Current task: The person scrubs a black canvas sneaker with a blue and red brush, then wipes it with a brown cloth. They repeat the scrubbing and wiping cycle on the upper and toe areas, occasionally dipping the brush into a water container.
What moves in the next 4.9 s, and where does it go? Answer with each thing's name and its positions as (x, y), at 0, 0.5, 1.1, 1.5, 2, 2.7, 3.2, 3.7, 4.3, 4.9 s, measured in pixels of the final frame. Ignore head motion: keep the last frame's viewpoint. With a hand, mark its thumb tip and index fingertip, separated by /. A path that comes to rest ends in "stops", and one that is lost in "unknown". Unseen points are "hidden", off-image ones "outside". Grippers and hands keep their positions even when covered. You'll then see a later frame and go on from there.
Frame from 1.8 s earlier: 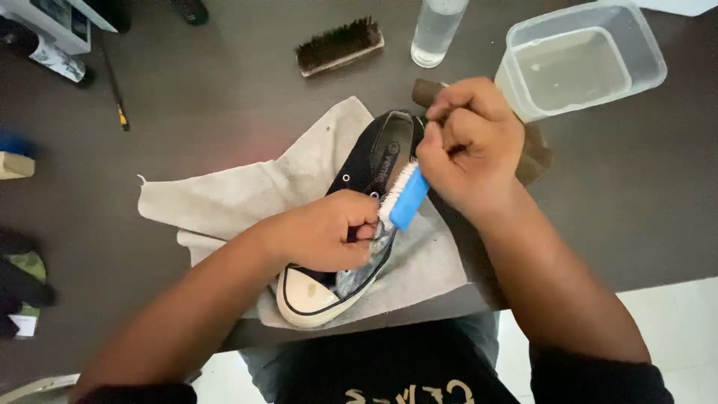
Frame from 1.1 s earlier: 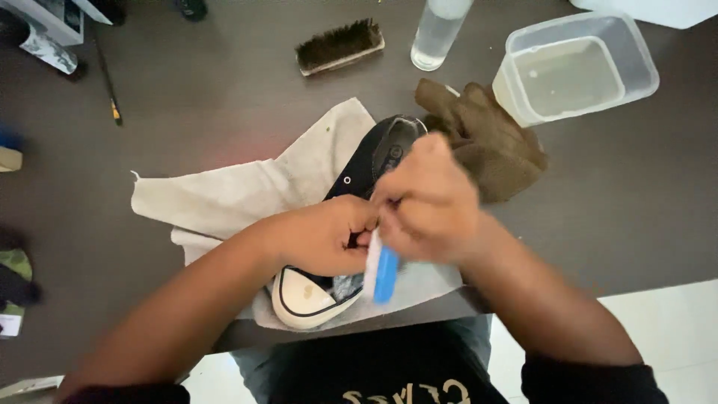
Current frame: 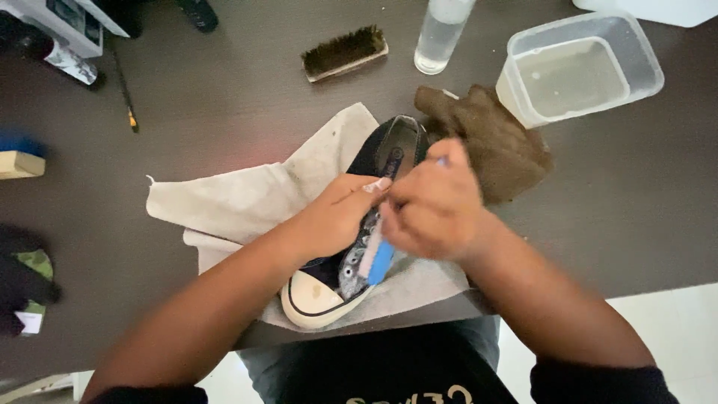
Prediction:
black canvas sneaker: (361, 230) (363, 233) (360, 235) (358, 229) (343, 250) (363, 231) (361, 232) (334, 259) (355, 230) (361, 221)
blue and red scrub brush: (383, 241) (398, 202) (376, 226) (372, 245) (356, 268) (396, 202) (376, 233) (355, 263) (362, 261) (374, 239)
left hand: (384, 178)/(394, 220) (384, 182)/(380, 227) (374, 175)/(373, 219) (377, 171)/(377, 220) (375, 170)/(371, 208) (380, 178)/(376, 223) (378, 184)/(374, 225) (382, 185)/(366, 222) (377, 176)/(373, 221) (371, 177)/(381, 218)
right hand: (380, 201)/(405, 223) (415, 149)/(443, 180) (399, 173)/(407, 206) (419, 143)/(435, 174) (354, 232)/(372, 248) (416, 143)/(439, 176) (391, 180)/(400, 213) (357, 225)/(372, 243) (366, 224)/(379, 242) (410, 181)/(419, 208)

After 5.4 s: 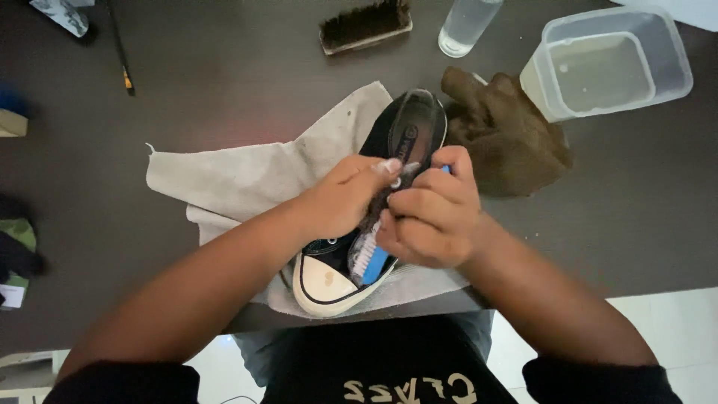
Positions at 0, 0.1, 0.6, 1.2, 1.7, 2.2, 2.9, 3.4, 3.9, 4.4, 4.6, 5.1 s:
black canvas sneaker: (376, 209) (375, 209) (375, 209) (395, 215) (376, 209) (369, 213) (378, 212) (376, 203) stops
blue and red scrub brush: (375, 250) (419, 190) (387, 241) (471, 185) (410, 208) (386, 231) (457, 185) (467, 269) (430, 202) (423, 192) (391, 240) (392, 235)
left hand: (390, 160)/(384, 200) (395, 166)/(386, 210) (399, 161)/(403, 208) (410, 187)/(425, 172) (387, 177)/(410, 183) (391, 174)/(411, 179) (385, 170)/(409, 176) (380, 157)/(399, 163) (388, 163)/(407, 170) (384, 160)/(399, 172) (388, 167)/(400, 175) (384, 160)/(399, 174)
right hand: (385, 210)/(408, 230) (456, 139)/(467, 167) (405, 196)/(422, 222) (495, 131)/(495, 151) (421, 163)/(447, 174) (388, 183)/(412, 196) (474, 145)/(475, 154) (452, 214)/(418, 209) (434, 169)/(458, 180) (433, 149)/(463, 168) (388, 207)/(407, 226) (408, 203)/(407, 225)

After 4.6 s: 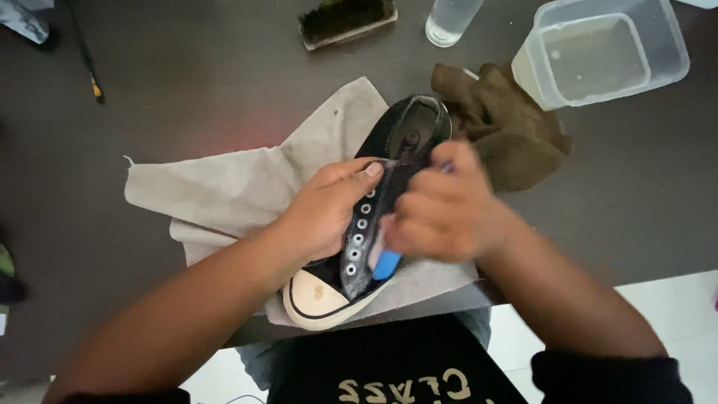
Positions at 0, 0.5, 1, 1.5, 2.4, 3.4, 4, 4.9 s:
blue and red scrub brush: (387, 254) (388, 249) (409, 199) (422, 177) (258, 70) (281, 111) stops
brown cloth: (505, 123) (505, 123) (505, 123) (505, 123) (505, 123) (505, 123) (472, 120) (368, 156)
left hand: (380, 171)/(393, 179) (375, 165)/(392, 177) (369, 158)/(390, 167) (384, 172)/(395, 191) (395, 167)/(412, 161) (379, 153)/(395, 160) (357, 145)/(375, 153) (355, 151)/(373, 154)
right hand: (382, 218)/(404, 235) (403, 214)/(404, 235) (439, 145)/(460, 175) (447, 120)/(474, 147) (291, 78)/(287, 74) (390, 25)/outside (487, 147)/(473, 103) (394, 189)/(376, 144)

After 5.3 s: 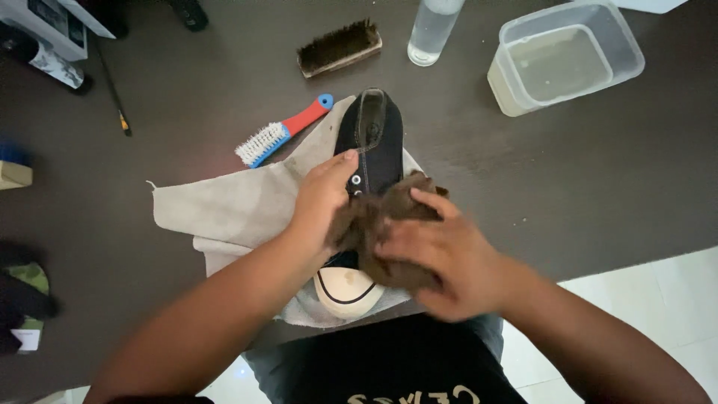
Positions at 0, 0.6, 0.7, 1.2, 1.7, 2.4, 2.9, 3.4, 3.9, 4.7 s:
black canvas sneaker: (365, 189) (367, 203) (365, 203) (356, 201) (366, 201) (361, 196) (362, 200) (362, 192) (359, 211) (374, 197)
brown cloth: (387, 224) (462, 83) (422, 77) (375, 187) (512, 94) (389, 214) (381, 128) (380, 236) (365, 146) (478, 287)
left hand: (355, 157)/(361, 152) (354, 153)/(374, 160) (351, 151)/(370, 161) (352, 151)/(370, 152) (351, 146)/(374, 148) (350, 147)/(376, 143) (346, 145)/(370, 144) (344, 147)/(363, 148) (348, 153)/(364, 148) (384, 196)/(388, 198)
right hand: (413, 286)/(375, 251) (480, 82)/(509, 34) (428, 83)/(440, 33) (379, 248)/(377, 219) (542, 85)/(546, 56) (387, 253)/(410, 247) (399, 182)/(371, 134) (413, 267)/(386, 240) (371, 207)/(357, 166) (481, 307)/(455, 260)

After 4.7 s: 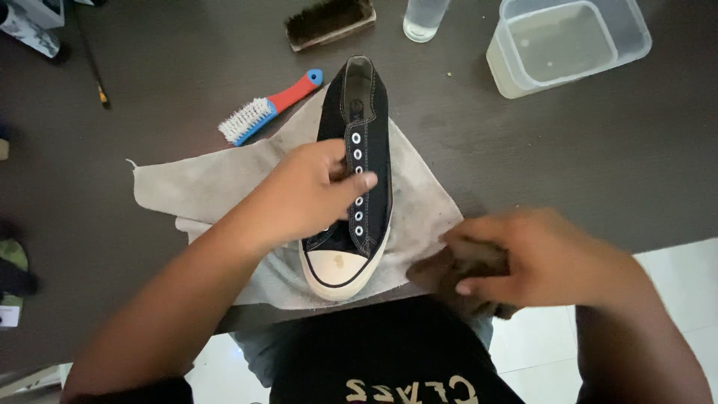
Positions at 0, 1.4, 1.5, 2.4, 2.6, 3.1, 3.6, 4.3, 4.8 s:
brown cloth: (466, 275) (408, 93) (389, 114) (437, 142) (450, 113) (461, 107) stops
left hand: (371, 179)/(376, 181) (352, 206)/(354, 209) (351, 204)/(349, 206) (362, 168)/(354, 161) (359, 166)/(354, 158) (347, 160)/(346, 155) (365, 186)/(357, 142) (370, 213)/(360, 158) (361, 218)/(368, 152)
right hand: (468, 295)/(444, 247) (411, 107)/(427, 139) (387, 194)/(399, 184) (455, 154)/(451, 97) (480, 135)/(468, 76) (407, 203)/(398, 176) (401, 200)/(396, 195) (397, 212)/(396, 200) (394, 229)/(387, 212)

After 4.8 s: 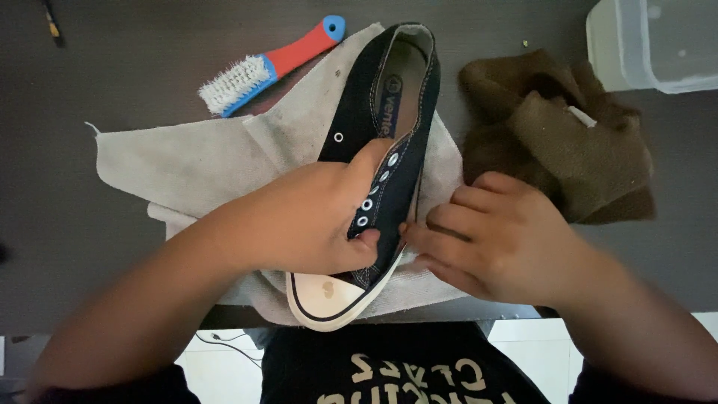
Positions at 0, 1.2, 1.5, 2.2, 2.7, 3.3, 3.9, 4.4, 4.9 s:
brown cloth: (555, 137) (555, 137) (555, 137) (480, 165) (496, 144) (503, 146) (500, 121) (510, 118) (510, 118)
left hand: (375, 239)/(396, 149) (376, 238)/(393, 155) (376, 230)/(390, 154) (376, 231)/(397, 157) (374, 227)/(404, 157) (375, 228)/(394, 161) (372, 225)/(391, 160) (375, 225)/(394, 164) (378, 228)/(390, 172)
right hand: (414, 261)/(408, 237) (404, 281)/(397, 253) (537, 148)/(592, 88) (383, 263)/(378, 260) (379, 222)/(397, 218) (520, 148)/(523, 140) (481, 166)/(461, 161) (467, 165)/(489, 135) (379, 168)/(374, 143)

